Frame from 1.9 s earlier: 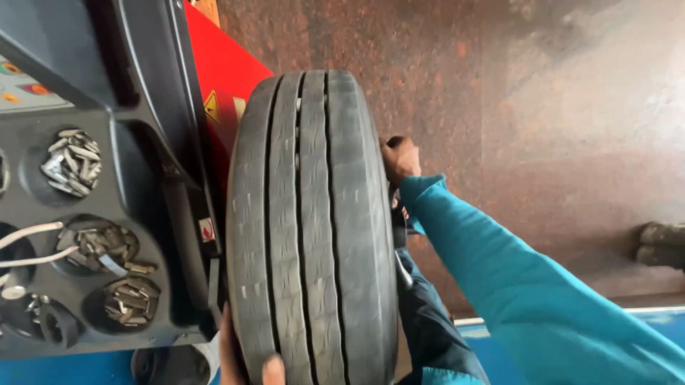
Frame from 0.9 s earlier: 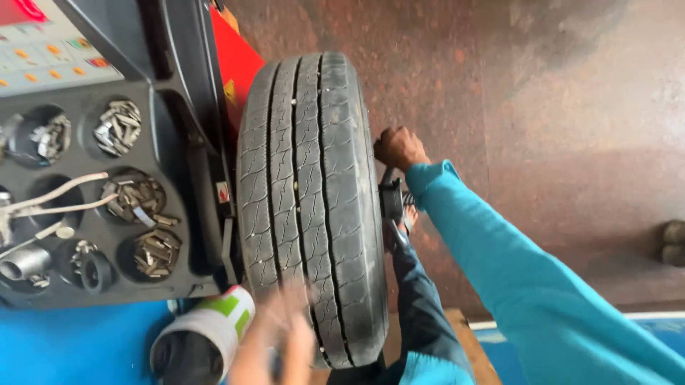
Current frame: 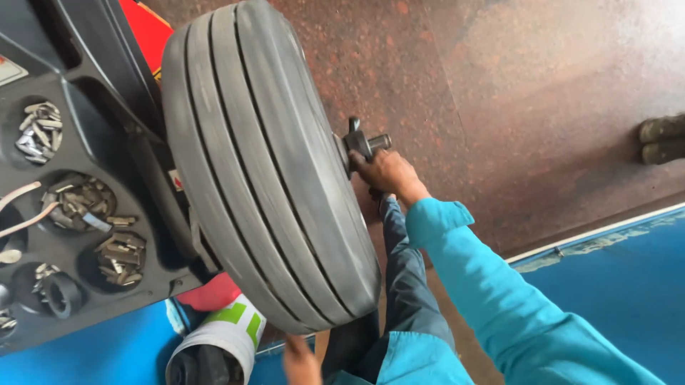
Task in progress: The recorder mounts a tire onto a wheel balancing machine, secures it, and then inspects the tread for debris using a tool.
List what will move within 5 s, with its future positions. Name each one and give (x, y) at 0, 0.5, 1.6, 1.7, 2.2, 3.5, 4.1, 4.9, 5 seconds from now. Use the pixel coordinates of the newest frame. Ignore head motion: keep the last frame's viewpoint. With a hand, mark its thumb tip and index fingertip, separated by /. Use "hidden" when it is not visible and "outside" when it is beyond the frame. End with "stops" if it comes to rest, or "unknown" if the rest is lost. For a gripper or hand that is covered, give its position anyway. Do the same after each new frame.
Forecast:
black rubber tire on wheel: (270, 171) (279, 164) (283, 197) (270, 192) (273, 185) (243, 226) (164, 304) (155, 308) (155, 308)
thin metal pick tool with socket end: (5, 258) (5, 258) (5, 258) (5, 258) (5, 258) (5, 258) (46, 267) outside outside
left hand: (293, 334)/(294, 328) (262, 245)/(201, 228) (275, 348)/(240, 334) (268, 361)/(230, 345) (258, 318)/(198, 285) (278, 311)/(234, 286) (19, 307)/(8, 299) outside outside
right hand: (353, 155)/(376, 169) (369, 177)/(379, 174) (367, 177)/(383, 195) (359, 171)/(376, 179) (363, 181)/(373, 191) (338, 180)/(341, 122) (269, 271)/(248, 223) outside outside

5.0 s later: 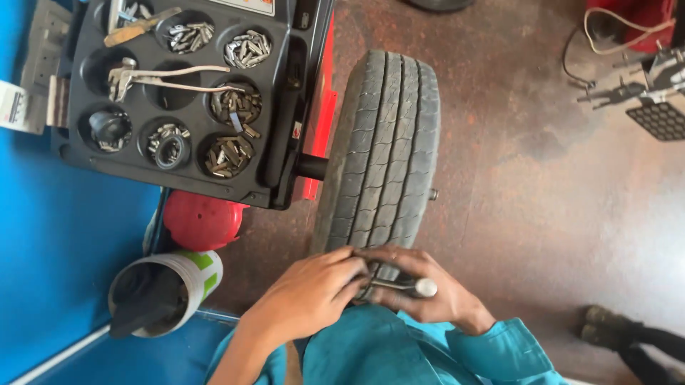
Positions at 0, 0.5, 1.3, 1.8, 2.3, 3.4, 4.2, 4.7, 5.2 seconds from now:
black rubber tire on wheel: (380, 171) (371, 195) (354, 194) (370, 200) (355, 215) stops
thin metal pick tool with socket end: (394, 284) (401, 197) (399, 199) (410, 175) (399, 186) (393, 200) (387, 200) (403, 190) (403, 187)
left hand: (355, 278)/(354, 266) (338, 214)/(315, 206) (345, 226)/(320, 216) (344, 239)/(320, 234) (328, 230)/(314, 224) (321, 224)/(308, 220) (332, 221)/(317, 214) (322, 214)/(315, 224) (326, 218)/(317, 226)
right hand: (378, 298)/(369, 242) (399, 202)/(388, 186) (417, 206)/(393, 197) (416, 178)/(398, 170) (411, 188)/(391, 181) (397, 197)/(380, 187) (400, 202)/(379, 192) (408, 189)/(392, 180) (413, 191)/(394, 184)

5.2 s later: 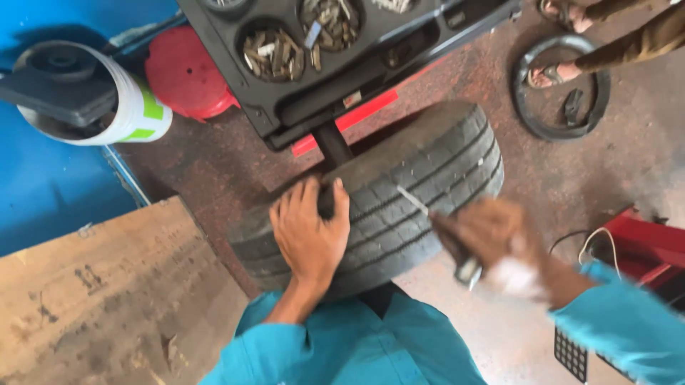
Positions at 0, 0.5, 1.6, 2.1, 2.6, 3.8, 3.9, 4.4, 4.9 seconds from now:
black rubber tire on wheel: (369, 203) (374, 208) (357, 217) (349, 207) (348, 207) (352, 193) (360, 187) (390, 176) (416, 141)
thin metal pick tool with socket end: (443, 231) (417, 208) (396, 244) (361, 197) (430, 277) (452, 239) (439, 235) (425, 218) (414, 166)
left hand: (339, 186)/(321, 184) (325, 183)/(317, 181) (323, 189)/(311, 159) (326, 194)/(300, 151) (324, 164)/(311, 156) (295, 161)/(281, 156) (307, 163)/(288, 152) (358, 171)/(326, 115) (373, 159)/(357, 102)
right hand: (440, 237)/(432, 217) (412, 224)/(411, 202) (395, 250)/(384, 227) (391, 244)/(362, 208) (423, 273)/(420, 259) (443, 240)/(448, 224) (434, 234)/(439, 219) (420, 220)/(435, 203) (385, 178)/(427, 163)

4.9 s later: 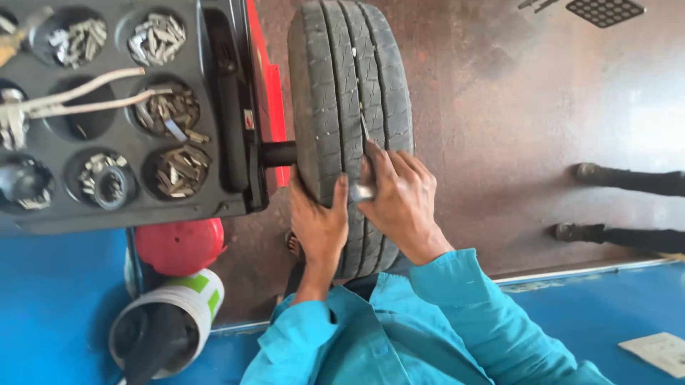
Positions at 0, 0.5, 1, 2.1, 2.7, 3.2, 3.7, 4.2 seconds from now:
black rubber tire on wheel: (351, 134) (347, 138) (356, 133) (356, 109) (346, 120) (347, 133) (345, 141) (346, 151)
thin metal pick tool with socket end: (368, 155) (365, 112) (393, 45) (410, 157) (400, 120) (417, 118) (404, 124) (399, 140)
left hand: (345, 179)/(293, 164) (339, 184)/(296, 169) (338, 199)/(297, 180) (345, 201)/(300, 184) (336, 181)/(295, 177) (321, 181)/(292, 180) (321, 180)/(296, 180) (317, 186)/(293, 185)
right hand: (365, 183)/(371, 143) (361, 118)/(365, 99) (391, 42)/(393, 22) (408, 161)/(399, 141) (406, 127)/(388, 118) (410, 125)/(393, 115) (411, 127)/(388, 122) (399, 141)/(380, 133)

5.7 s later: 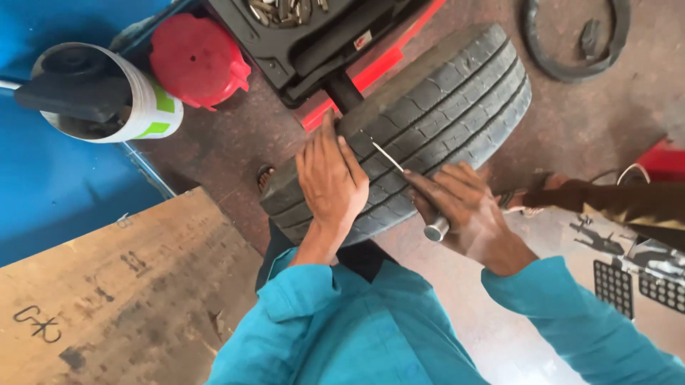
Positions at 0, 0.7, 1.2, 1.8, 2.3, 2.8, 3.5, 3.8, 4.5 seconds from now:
black rubber tire on wheel: (398, 137) (391, 147) (396, 135) (404, 143) (412, 146) (406, 151) (433, 142) (430, 137) (426, 148)
thin metal pick tool with socket end: (413, 186) (413, 187) (374, 145) (464, 166) (462, 251) (465, 245) (447, 251) (501, 180) (470, 176)
left hand: (344, 143)/(330, 113) (345, 160)/(311, 121) (339, 149)/(302, 114) (351, 137)/(333, 121) (367, 138)/(339, 117) (367, 137)/(340, 117) (361, 145)/(345, 123) (343, 158)/(332, 131) (409, 169)/(372, 119)
right hand: (418, 202)/(412, 176) (413, 195)/(407, 178) (395, 186)/(377, 144) (456, 172)/(454, 152) (451, 254)/(452, 237) (453, 247)/(456, 231) (432, 248)/(438, 230) (490, 177)/(500, 157) (475, 199)/(458, 159)

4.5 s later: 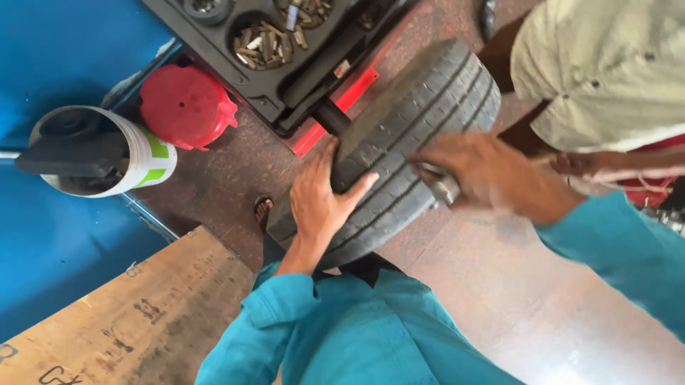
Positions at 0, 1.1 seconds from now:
thin metal pick tool with socket end: (428, 173) (395, 218)
left hand: (375, 177)/(332, 138) (309, 158)/(312, 140)
right hand: (437, 193)/(414, 160) (394, 226)/(386, 207)

